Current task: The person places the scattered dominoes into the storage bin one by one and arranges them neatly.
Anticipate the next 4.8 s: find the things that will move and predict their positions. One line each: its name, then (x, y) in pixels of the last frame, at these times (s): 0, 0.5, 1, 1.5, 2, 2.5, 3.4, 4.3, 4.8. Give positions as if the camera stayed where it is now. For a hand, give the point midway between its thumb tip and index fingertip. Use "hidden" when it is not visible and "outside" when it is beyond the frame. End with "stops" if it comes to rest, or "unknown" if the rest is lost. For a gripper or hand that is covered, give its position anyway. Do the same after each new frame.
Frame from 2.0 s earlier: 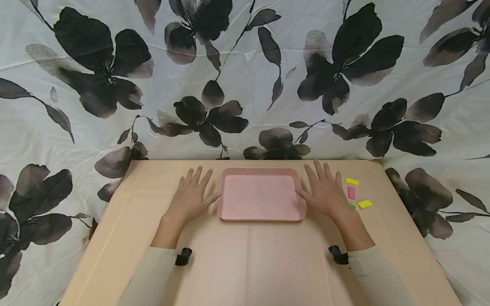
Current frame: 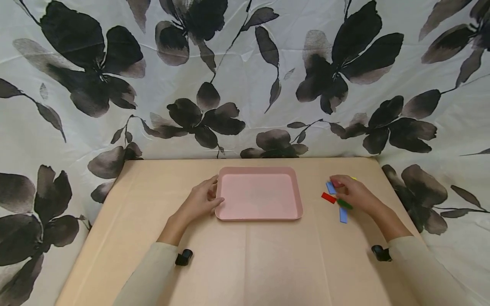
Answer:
blue domino: (331, 188) (331, 188) (330, 189) (331, 188) (330, 187) (318, 179) (274, 174) (243, 179) (234, 182)
right hand: (333, 188) (331, 188) (330, 189) (328, 189) (327, 187) (317, 180) (272, 175) (241, 180) (231, 183)

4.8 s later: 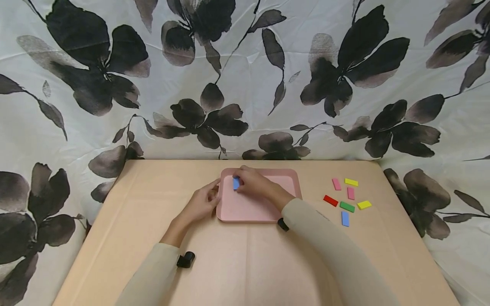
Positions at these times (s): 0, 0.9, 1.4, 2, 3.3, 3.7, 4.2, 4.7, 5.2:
blue domino: (345, 219) (345, 219) (345, 219) hidden (346, 224) (346, 226) (342, 221) (322, 205) (297, 193)
right hand: (232, 185) (229, 185) (239, 181) (277, 184) (342, 225) (344, 229) (342, 223) (322, 209) (295, 194)

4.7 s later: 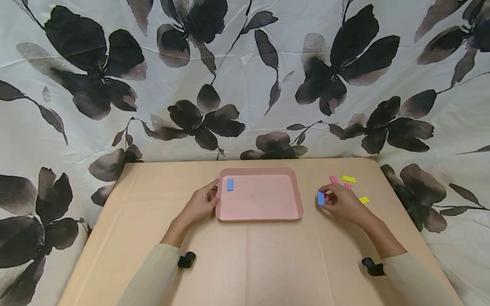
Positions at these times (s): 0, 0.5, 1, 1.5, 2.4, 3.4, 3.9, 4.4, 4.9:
blue domino: (321, 198) (296, 187) (268, 184) (253, 185) (238, 183) stops
right hand: (321, 201) (294, 189) (266, 185) (250, 186) (235, 186) (232, 183) (233, 183) (242, 181) (266, 177)

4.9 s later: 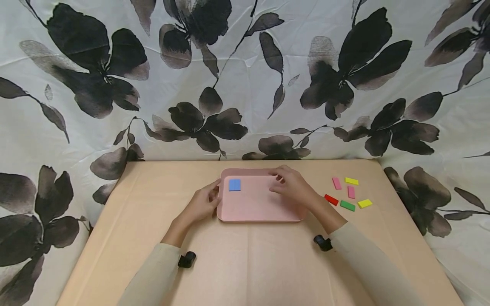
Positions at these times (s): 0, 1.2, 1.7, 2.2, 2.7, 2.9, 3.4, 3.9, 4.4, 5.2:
red domino: (331, 200) (329, 198) (328, 201) (326, 201) (321, 195) (316, 190) (298, 184) (279, 185) (261, 184) (246, 186)
right hand: (268, 181) (327, 198) (325, 203) (324, 204) (320, 198) (316, 193) (297, 187) (277, 185) (260, 186) (243, 189)

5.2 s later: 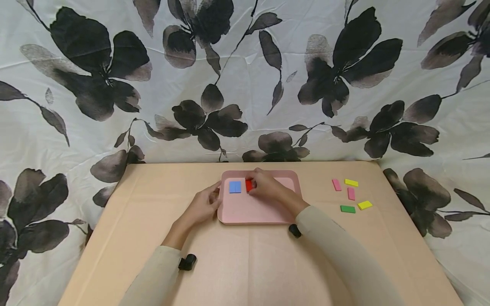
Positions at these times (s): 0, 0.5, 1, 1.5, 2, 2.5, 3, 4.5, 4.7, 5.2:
right hand: (245, 188) (242, 188) (241, 188) (240, 188) (243, 189) (258, 184) (284, 184) (333, 180) stops

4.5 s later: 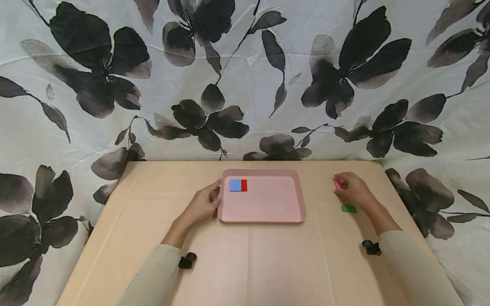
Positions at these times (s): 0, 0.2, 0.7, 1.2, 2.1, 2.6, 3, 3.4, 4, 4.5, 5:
pink domino: (338, 184) (338, 184) (338, 184) (332, 182) (301, 181) (279, 182) (267, 183) (258, 186) (252, 190) stops
right hand: (335, 184) (336, 185) (336, 185) (331, 182) (299, 183) (276, 184) (264, 184) (254, 187) (248, 192) stops

